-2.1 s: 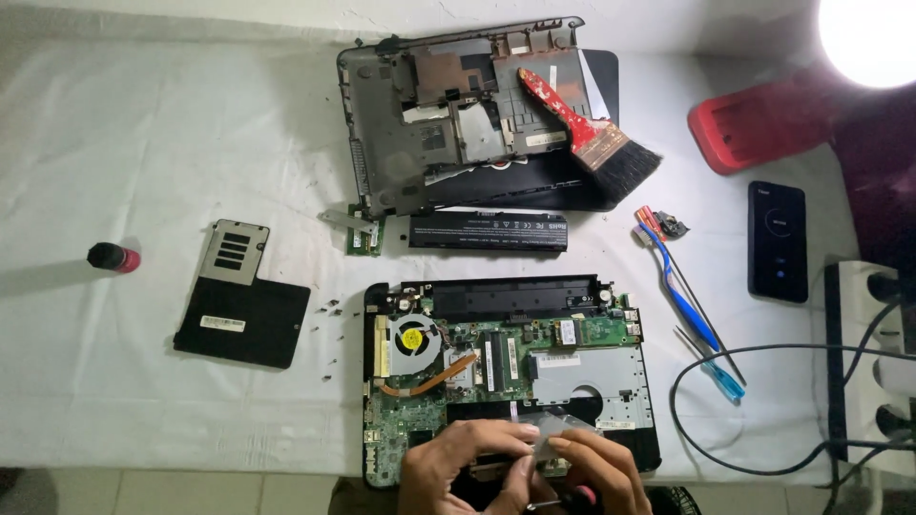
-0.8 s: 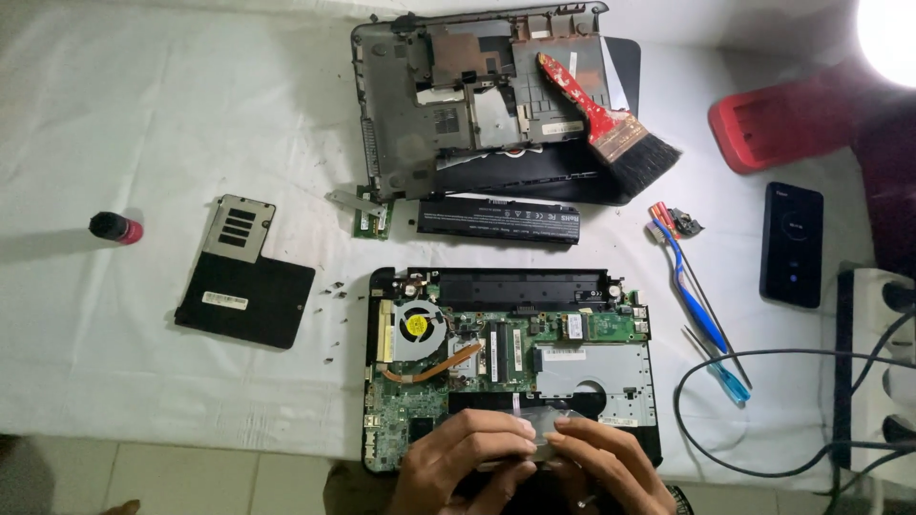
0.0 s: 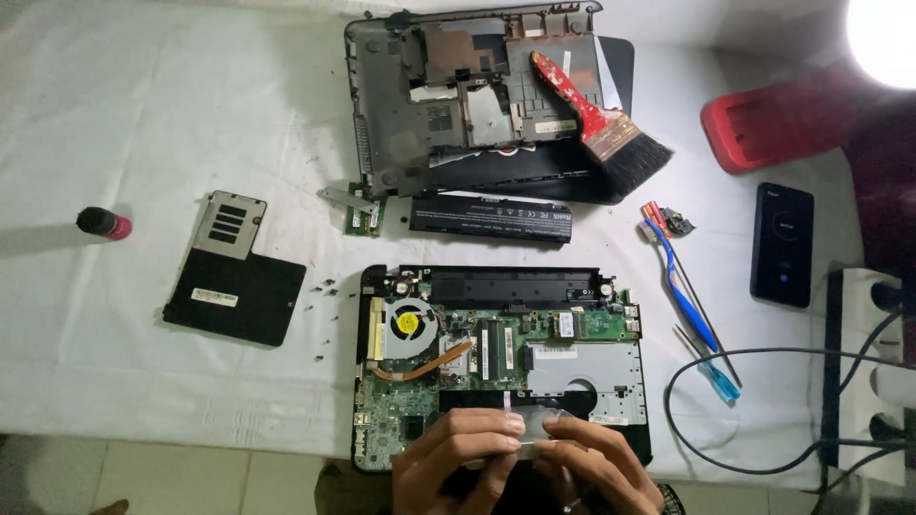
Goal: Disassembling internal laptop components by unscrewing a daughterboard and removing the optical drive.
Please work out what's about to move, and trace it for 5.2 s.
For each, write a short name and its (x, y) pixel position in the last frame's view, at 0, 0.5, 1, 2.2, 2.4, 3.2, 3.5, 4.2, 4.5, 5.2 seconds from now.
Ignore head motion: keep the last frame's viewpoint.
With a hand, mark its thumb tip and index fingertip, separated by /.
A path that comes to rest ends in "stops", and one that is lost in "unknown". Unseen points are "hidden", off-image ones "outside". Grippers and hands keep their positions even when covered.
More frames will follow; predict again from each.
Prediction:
silver optical drive: (532, 432) (532, 430) (533, 430) (500, 456) (505, 452) (509, 438) (521, 441) (534, 439) (519, 436) (527, 434)
black and red screwdriver: hidden hidden hidden (428, 308) (368, 314) (351, 319) (437, 315) (596, 419) stops
tiny screw: hidden hidden hidden hidden hidden (305, 335) (354, 323) (560, 388) (550, 396) (556, 401)
left hand: (512, 450)/(518, 446) (519, 447)/(519, 443) (526, 453)/(523, 435) (507, 459)/(500, 449) (491, 477)/(499, 455) (489, 481)/(512, 459) (507, 460)/(511, 451) (526, 452)/(523, 441) (529, 464)/(517, 414) (555, 404)/(562, 388)
right hand: (542, 468)/(537, 440) (541, 462)/(547, 421) (552, 458)/(542, 421) (417, 323)/(402, 302) (368, 315)/(369, 311) (346, 317)/(348, 318) (421, 330)/(412, 315) (562, 420)/(571, 405) stops

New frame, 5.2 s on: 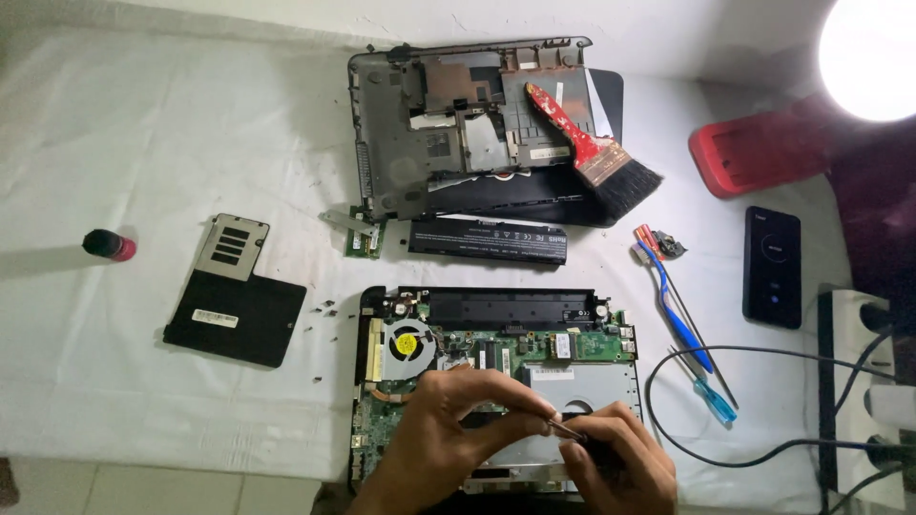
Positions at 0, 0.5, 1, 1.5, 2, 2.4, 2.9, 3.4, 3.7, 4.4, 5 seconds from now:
silver optical drive: (524, 455) (525, 455) (514, 456) (534, 457) (538, 458) (534, 458) (539, 452) (536, 449) (540, 449) stops
black and red screwdriver: (587, 441) (585, 442) (585, 441) (583, 440) (592, 435) (647, 478) (617, 489) (615, 488) (630, 486) (620, 493) (607, 494)
left hand: (549, 424)/(556, 408) (545, 427)/(547, 407) (544, 453)/(545, 389) (535, 484)/(536, 458) (532, 482)/(531, 463) (524, 468)/(526, 457) (523, 461)/(524, 454) (519, 462)/(521, 453) (532, 468)/(528, 460) (539, 474)/(531, 456) (541, 475)/(531, 457)
right hand: (564, 436)/(565, 423) (566, 436)/(560, 417) (566, 435)/(561, 418) (568, 434)/(561, 421) (583, 442)/(572, 410) (640, 500)/(626, 461) (623, 497)/(625, 473) (624, 509)/(626, 472) (640, 501)/(642, 472) outside/(636, 478) outside/(624, 484)

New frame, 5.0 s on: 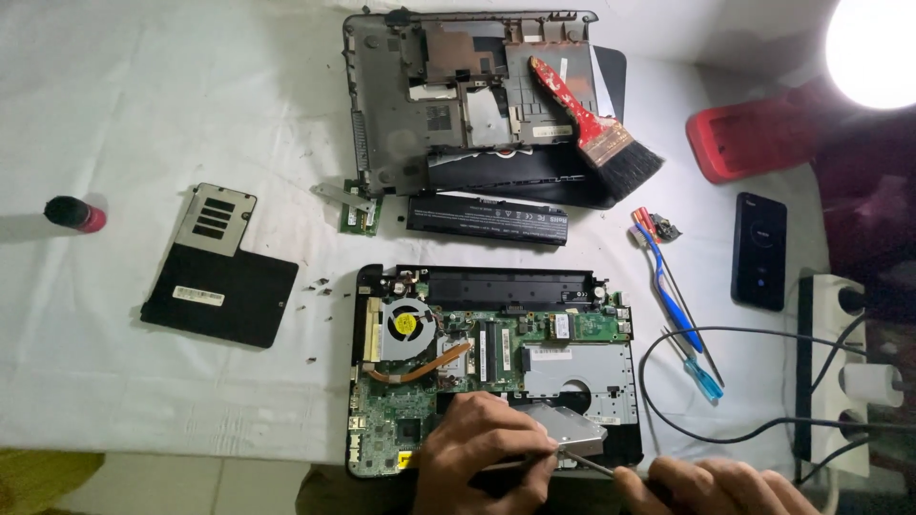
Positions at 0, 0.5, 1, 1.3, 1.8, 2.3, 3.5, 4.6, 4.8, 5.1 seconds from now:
black and red screwdriver: (610, 472) (578, 462) (574, 457) (572, 453) (567, 447) (569, 445) (580, 435) (578, 445) (574, 452) (604, 444)
right hand: (636, 498)/(628, 462) (605, 464)/(599, 461) (591, 477)/(597, 478) (593, 481)/(593, 478) (610, 475)/(591, 452) (588, 461)/(600, 468) (613, 462)/(588, 455) (611, 482)/(584, 463) (594, 465)/(594, 449) (609, 464)/(581, 461)

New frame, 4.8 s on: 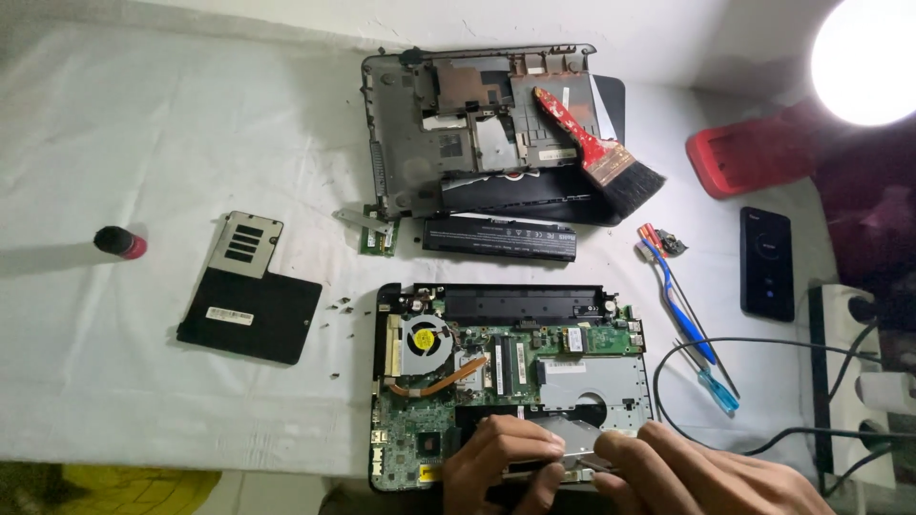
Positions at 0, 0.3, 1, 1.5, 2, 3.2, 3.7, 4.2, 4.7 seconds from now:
silver optical drive: (570, 441) (570, 446) (577, 452) (559, 436) (556, 441) (539, 448) (535, 451) stops
black and red screwdriver: (587, 455) (617, 450) (631, 380) (647, 357) (650, 363) (611, 378) (607, 383) (609, 386) (619, 389)
left hand: (560, 460)/(558, 449) (558, 459)/(555, 452) (562, 467)/(553, 462) (349, 388)/(348, 365) (325, 331)/(322, 321) (577, 332)/(573, 315) (585, 344)/(585, 322) (582, 353)/(581, 324) (592, 383)/(595, 317)
right hand: (606, 467)/(606, 452) (623, 470)/(595, 467) (634, 433)/(630, 403) (641, 385)/(625, 394) (633, 408)/(622, 391) (618, 407)/(616, 379) (615, 403)/(609, 381) (610, 403)/(613, 386) (628, 407)/(625, 388)

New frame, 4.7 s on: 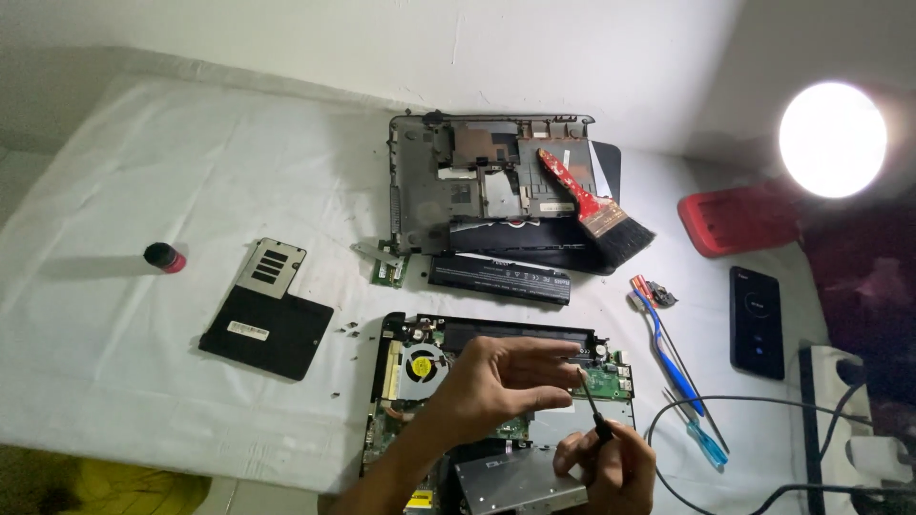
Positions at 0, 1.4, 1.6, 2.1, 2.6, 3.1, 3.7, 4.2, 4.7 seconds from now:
silver optical drive: (518, 484) (537, 460) (538, 463) (539, 462) (515, 472) (507, 487) (498, 480) stops
black and red screwdriver: (601, 425) (586, 503) (577, 503) (545, 496) (539, 476) (538, 444) (538, 406) stops
tiny screw: (581, 373) (537, 479) (531, 481) hidden hidden hidden hidden hidden hidden
left hand: (567, 406)/(575, 349) (522, 476)/(516, 464) (527, 477)/(519, 466) (532, 480)/(524, 463) (528, 481)/(521, 460) (521, 498)/(526, 468) (526, 482)/(519, 457) (532, 481)/(520, 457) (519, 478)/(515, 456)
right hand: (608, 443)/(606, 424) outside/(593, 493) outside/(585, 492) outside/(565, 509) outside/(560, 501) (538, 501)/(566, 497) (544, 496)/(544, 470) (553, 499)/(546, 472) (546, 500)/(540, 483)

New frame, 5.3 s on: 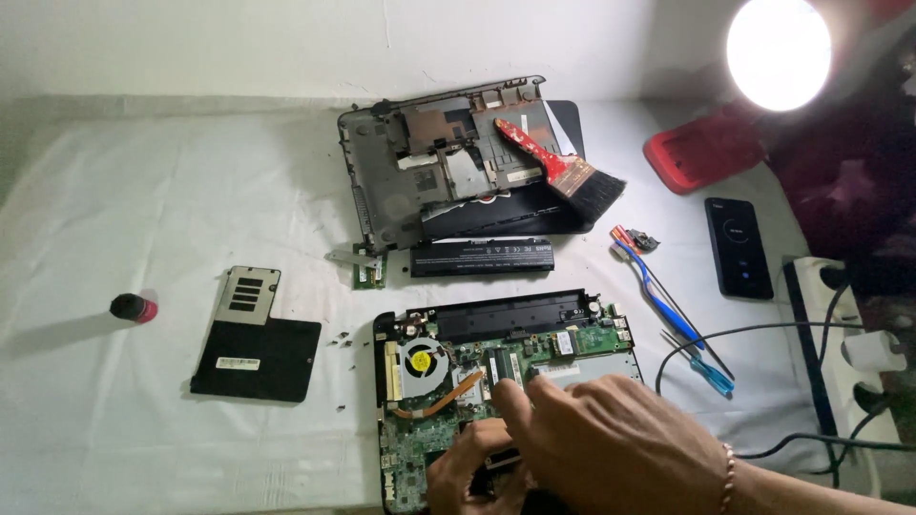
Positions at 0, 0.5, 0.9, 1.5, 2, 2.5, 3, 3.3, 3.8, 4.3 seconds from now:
silver optical drive: (502, 459) (502, 457) (509, 459) (508, 460) (532, 454) (537, 451) stops
right hand: (521, 439)/(524, 417) (553, 455)/(536, 436) (567, 454)/(552, 447) (562, 476)/(541, 462) (577, 445)/(562, 439) (588, 442)/(573, 441) (584, 438)/(569, 428) (585, 447)/(574, 442) stops

